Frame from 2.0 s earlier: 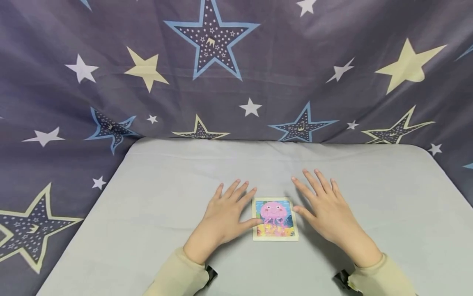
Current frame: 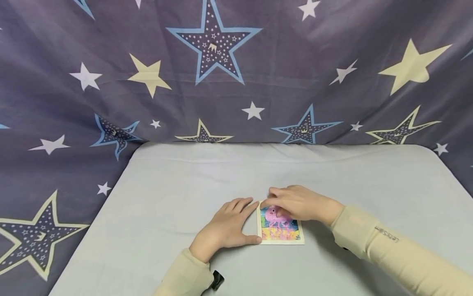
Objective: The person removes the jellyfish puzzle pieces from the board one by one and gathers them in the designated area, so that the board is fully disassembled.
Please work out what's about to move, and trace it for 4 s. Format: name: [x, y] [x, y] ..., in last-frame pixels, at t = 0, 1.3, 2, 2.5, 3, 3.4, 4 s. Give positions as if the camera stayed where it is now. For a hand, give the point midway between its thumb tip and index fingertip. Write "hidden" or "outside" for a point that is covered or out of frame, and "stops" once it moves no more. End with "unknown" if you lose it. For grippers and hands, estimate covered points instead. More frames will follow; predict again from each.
blue and pink corner puzzle piece: [266, 210] [266, 210] [266, 210] [266, 210] [267, 210] [273, 204] [299, 189]
right hand: [264, 210] [264, 207] [258, 211] [259, 211] [260, 207] [267, 202] [295, 184]

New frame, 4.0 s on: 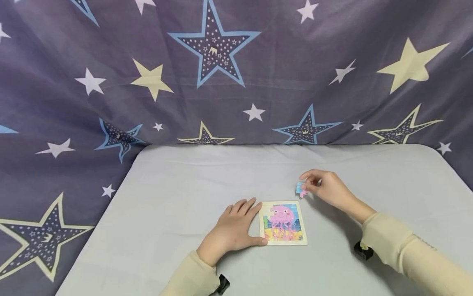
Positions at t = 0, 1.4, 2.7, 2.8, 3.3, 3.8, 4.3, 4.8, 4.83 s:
blue and pink corner puzzle piece: [301, 189] [309, 172] stops
right hand: [296, 184] [303, 168] [270, 209] [269, 211] [269, 213] [268, 211] [270, 211] [272, 206] [272, 206]

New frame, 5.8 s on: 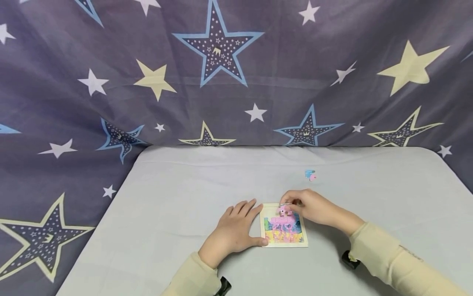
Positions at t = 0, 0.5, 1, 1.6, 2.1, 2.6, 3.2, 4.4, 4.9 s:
pink jellyfish eyes puzzle piece: [285, 210] [309, 195] [324, 178] stops
right hand: [279, 207] [302, 193] [319, 174] [318, 170] [318, 172] [306, 180] [289, 204] [283, 217] [281, 212]

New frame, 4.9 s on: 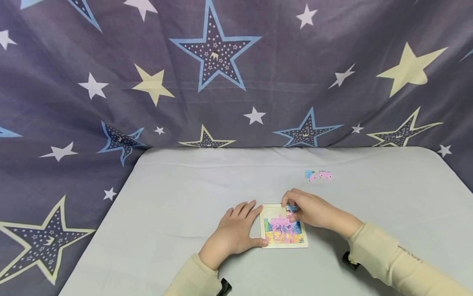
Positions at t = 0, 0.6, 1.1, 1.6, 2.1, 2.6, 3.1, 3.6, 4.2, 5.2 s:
blue and pink corner puzzle piece: [292, 210] [294, 212] [321, 208] [337, 200] [344, 187] [342, 178] stops
right hand: [281, 213] [287, 210] [311, 202] [328, 194] [336, 180] [334, 173] [330, 173] [330, 173] [331, 174] [294, 193]

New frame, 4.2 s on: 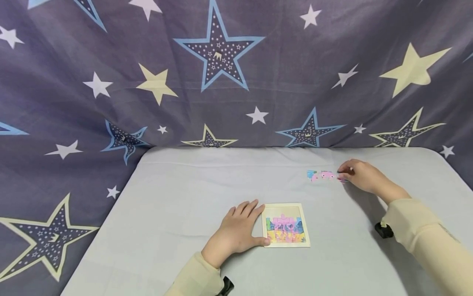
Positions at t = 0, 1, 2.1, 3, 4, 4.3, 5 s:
right hand: [333, 174] [296, 193] [269, 221] [269, 220] stops

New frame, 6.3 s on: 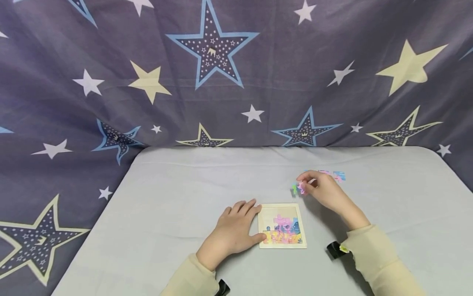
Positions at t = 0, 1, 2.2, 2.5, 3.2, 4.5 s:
green, blue and pink edge puzzle piece: [298, 189] [311, 186] stops
right hand: [295, 183] [308, 182] [280, 195] [274, 207] [276, 223] [275, 217]

